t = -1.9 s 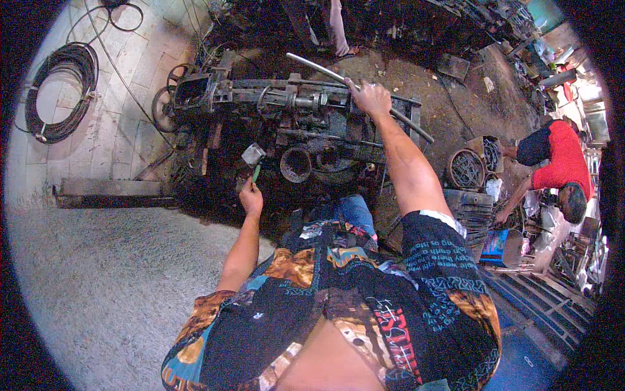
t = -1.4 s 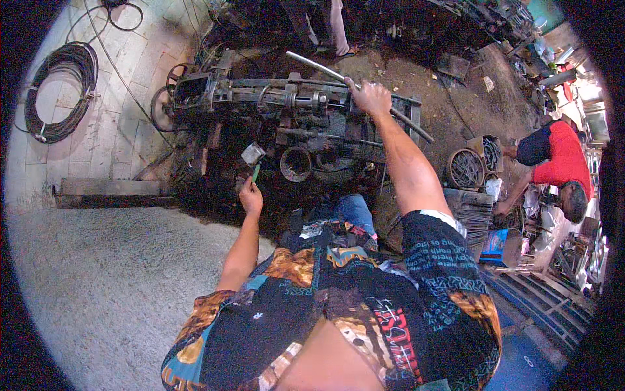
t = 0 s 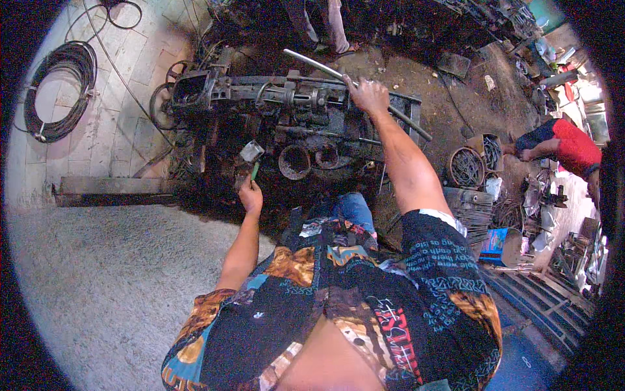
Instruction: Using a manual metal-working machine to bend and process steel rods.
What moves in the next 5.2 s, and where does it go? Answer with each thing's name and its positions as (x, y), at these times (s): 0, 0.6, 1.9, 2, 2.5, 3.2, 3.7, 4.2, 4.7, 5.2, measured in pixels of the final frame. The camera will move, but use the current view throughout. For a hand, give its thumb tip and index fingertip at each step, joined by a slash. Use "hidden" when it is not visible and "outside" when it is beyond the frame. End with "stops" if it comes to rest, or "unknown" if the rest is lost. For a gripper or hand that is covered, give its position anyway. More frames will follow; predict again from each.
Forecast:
thin steel rod: (382, 178) (382, 178) (382, 178) (382, 178) (382, 178) (382, 178) (381, 175) (380, 173) (390, 176) (357, 192)
left hand: (253, 181)/(249, 176) (253, 180)/(249, 175) (271, 189)/(247, 176) (272, 190)/(247, 178) (279, 190)/(258, 184) (278, 194)/(272, 191) (271, 225)/(266, 225) (266, 205)/(262, 203) (249, 174)/(249, 171) (201, 157)/(202, 155)
right hand: (346, 80)/(362, 83) (346, 80)/(362, 83) (344, 83)/(360, 84) (345, 84)/(361, 84) (343, 85)/(358, 82) (344, 83)/(363, 77) (374, 166)/(378, 159) (377, 167)/(387, 158) (390, 182)/(392, 179) (352, 193)/(355, 197)

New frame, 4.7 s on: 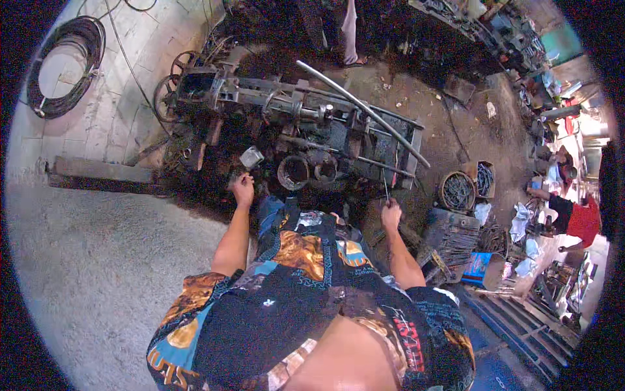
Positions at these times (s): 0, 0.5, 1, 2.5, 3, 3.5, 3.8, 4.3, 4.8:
thin steel rod: (388, 197) (357, 209) (262, 132) (239, 83) (239, 73) (248, 72) (249, 96) (243, 74) (247, 73)
spoked pulley wheel: (167, 99) (167, 99) (165, 92) (173, 87) (176, 91) stops
left hand: (250, 175)/(250, 173) (203, 151)/(204, 149) (168, 96)/(163, 93) (176, 77)/(176, 79) (181, 81)/(180, 82) (176, 85)/(175, 85) (175, 98)/(172, 98) (185, 73)/(183, 76) (182, 76)/(180, 77)
right hand: (387, 203)/(389, 201) (349, 209)/(352, 213) (256, 121)/(261, 116) (226, 85)/(232, 83) (226, 80)/(234, 77) (231, 83)/(243, 77) (236, 93)/(246, 91) (226, 79)/(235, 78) (230, 81)/(239, 78)

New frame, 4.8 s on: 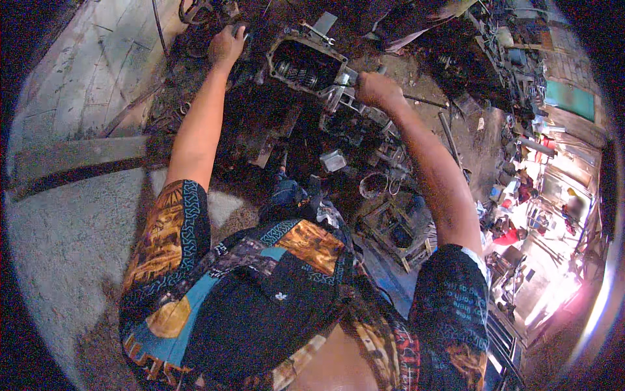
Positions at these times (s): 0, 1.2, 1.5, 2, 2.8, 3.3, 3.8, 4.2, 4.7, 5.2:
thin steel rod: (389, 94) (385, 103) (390, 101) (385, 140) (398, 226) (418, 195) (420, 201) (423, 209) stops
spoked pulley wheel: (235, 45) (238, 47) (240, 45) (235, 45) (275, 76) stops
left hand: (243, 27)/(233, 26) (249, 30)/(236, 30) (247, 32)/(239, 31) (253, 36)/(240, 15) (264, 161)/(256, 148) (303, 206)/(291, 200) (296, 228)/(287, 224) (315, 191)/(317, 192) (319, 167)/(308, 158) (282, 185)/(286, 163)
right hand: (361, 88)/(366, 86) (361, 95)/(365, 89) (362, 94)/(367, 90) (374, 133)/(378, 129) (395, 234)/(393, 233) (412, 199)/(416, 196) (419, 190)/(421, 189) (466, 169)/(473, 162) (454, 147)/(453, 143) (451, 151)/(448, 138)

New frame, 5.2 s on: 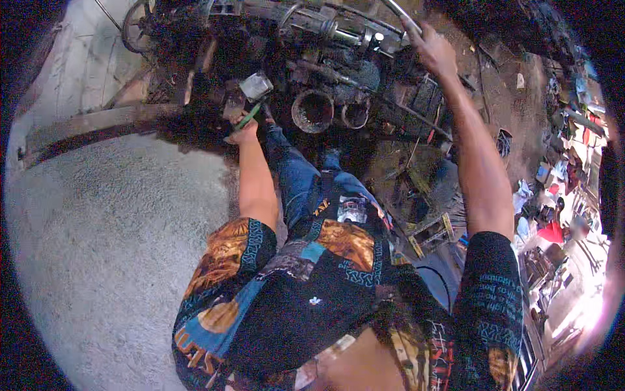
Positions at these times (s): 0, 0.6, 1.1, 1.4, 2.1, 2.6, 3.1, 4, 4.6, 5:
green lever handle: (248, 117) (234, 113) (233, 110) (230, 106) (245, 106) (237, 108) (241, 111) stops
long steel handle bar: (430, 47) (416, 45) (419, 41) (419, 42) (423, 46) (414, 41) (415, 42) (420, 46) stops
left hand: (229, 143)/(230, 119) (243, 103)/(212, 106) (245, 102)/(209, 106) (243, 101)/(208, 102) (252, 102)/(215, 100) (247, 108)/(211, 107) (254, 110)/(216, 116) (261, 120)/(225, 122) stops
right hand: (422, 40)/(404, 18) (381, 19)/(406, 3) (399, 41)/(411, 21) (398, 50)/(419, 28) (400, 61)/(427, 35) (396, 59)/(420, 32) (397, 54)/(415, 27) (407, 60)/(419, 29) stops

